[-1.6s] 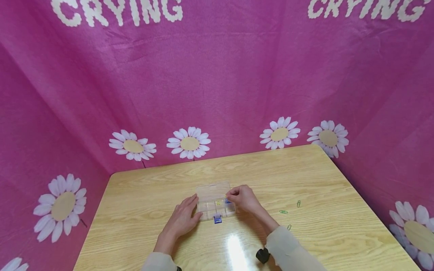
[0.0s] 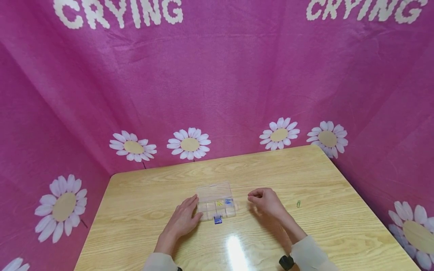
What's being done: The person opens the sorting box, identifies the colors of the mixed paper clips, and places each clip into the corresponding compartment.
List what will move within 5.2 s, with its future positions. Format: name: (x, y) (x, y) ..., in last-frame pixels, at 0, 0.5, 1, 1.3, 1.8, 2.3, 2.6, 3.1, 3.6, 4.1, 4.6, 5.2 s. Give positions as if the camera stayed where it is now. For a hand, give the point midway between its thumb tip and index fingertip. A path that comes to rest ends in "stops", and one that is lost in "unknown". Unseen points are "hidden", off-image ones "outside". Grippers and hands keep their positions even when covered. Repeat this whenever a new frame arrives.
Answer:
yellow paper clip: (280, 227) (280, 227) (280, 227) (280, 227) (279, 229) (276, 227) (275, 226) (264, 219) (255, 208) (245, 202) (228, 198) (222, 197)
right hand: (250, 195) (267, 204) (278, 217) (279, 222) (280, 224) (277, 224) (276, 223) (267, 214) (259, 204) (249, 199) (233, 196) (227, 195)

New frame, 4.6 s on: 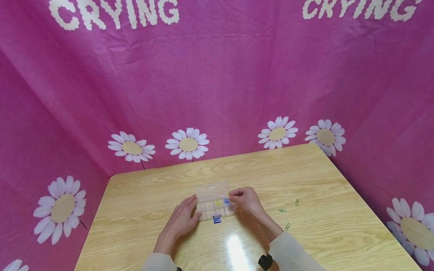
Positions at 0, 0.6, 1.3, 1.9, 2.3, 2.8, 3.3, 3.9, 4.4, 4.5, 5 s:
yellow paper clip: (227, 197) (221, 197) (219, 200) (218, 202) hidden hidden hidden hidden hidden hidden hidden
right hand: (232, 195) (226, 195) (224, 196) (230, 192) (248, 188) (272, 189) (293, 196) (297, 202) (293, 198) stops

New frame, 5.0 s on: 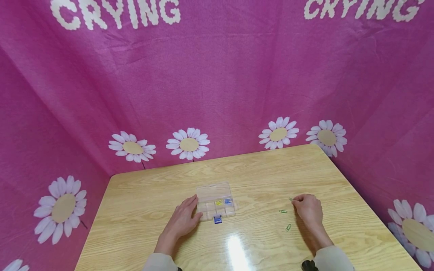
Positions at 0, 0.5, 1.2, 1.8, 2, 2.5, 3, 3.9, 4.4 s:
green paper clip: (291, 199) (290, 199) (284, 195) (259, 195) (248, 195) (229, 196) (216, 198) (211, 205) (211, 205)
right hand: (293, 199) (294, 202) (285, 196) (262, 194) (250, 193) (233, 194) (221, 197) (216, 197) (224, 194)

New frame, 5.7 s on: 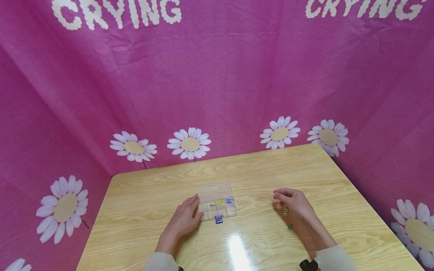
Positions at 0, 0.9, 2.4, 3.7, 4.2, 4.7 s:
green paper clip: (284, 212) (284, 212) (282, 210) (283, 212) (281, 206) (253, 199)
right hand: (275, 191) (285, 202) (283, 208) (285, 210) (282, 206) (255, 197)

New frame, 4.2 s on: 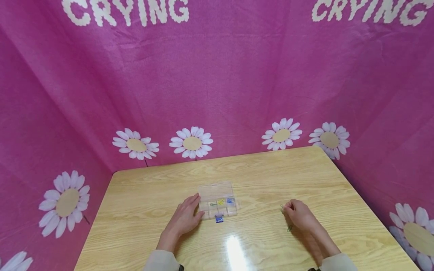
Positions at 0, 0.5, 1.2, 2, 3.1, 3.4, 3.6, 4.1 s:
green paper clip: (282, 207) (254, 200) (225, 197) (213, 199) (214, 203) hidden hidden hidden
right hand: (283, 207) (256, 197) (229, 195) (217, 197) (237, 194) (256, 197) (267, 198) (281, 205)

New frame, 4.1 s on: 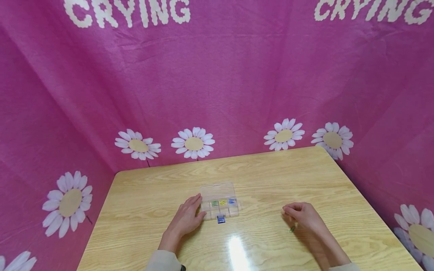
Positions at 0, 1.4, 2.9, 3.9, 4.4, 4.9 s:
green paper clip: (292, 229) (290, 227) (288, 225) (273, 209) (257, 205) (231, 199)
right hand: (283, 206) (289, 221) (293, 224) (276, 209) (260, 205) (236, 198)

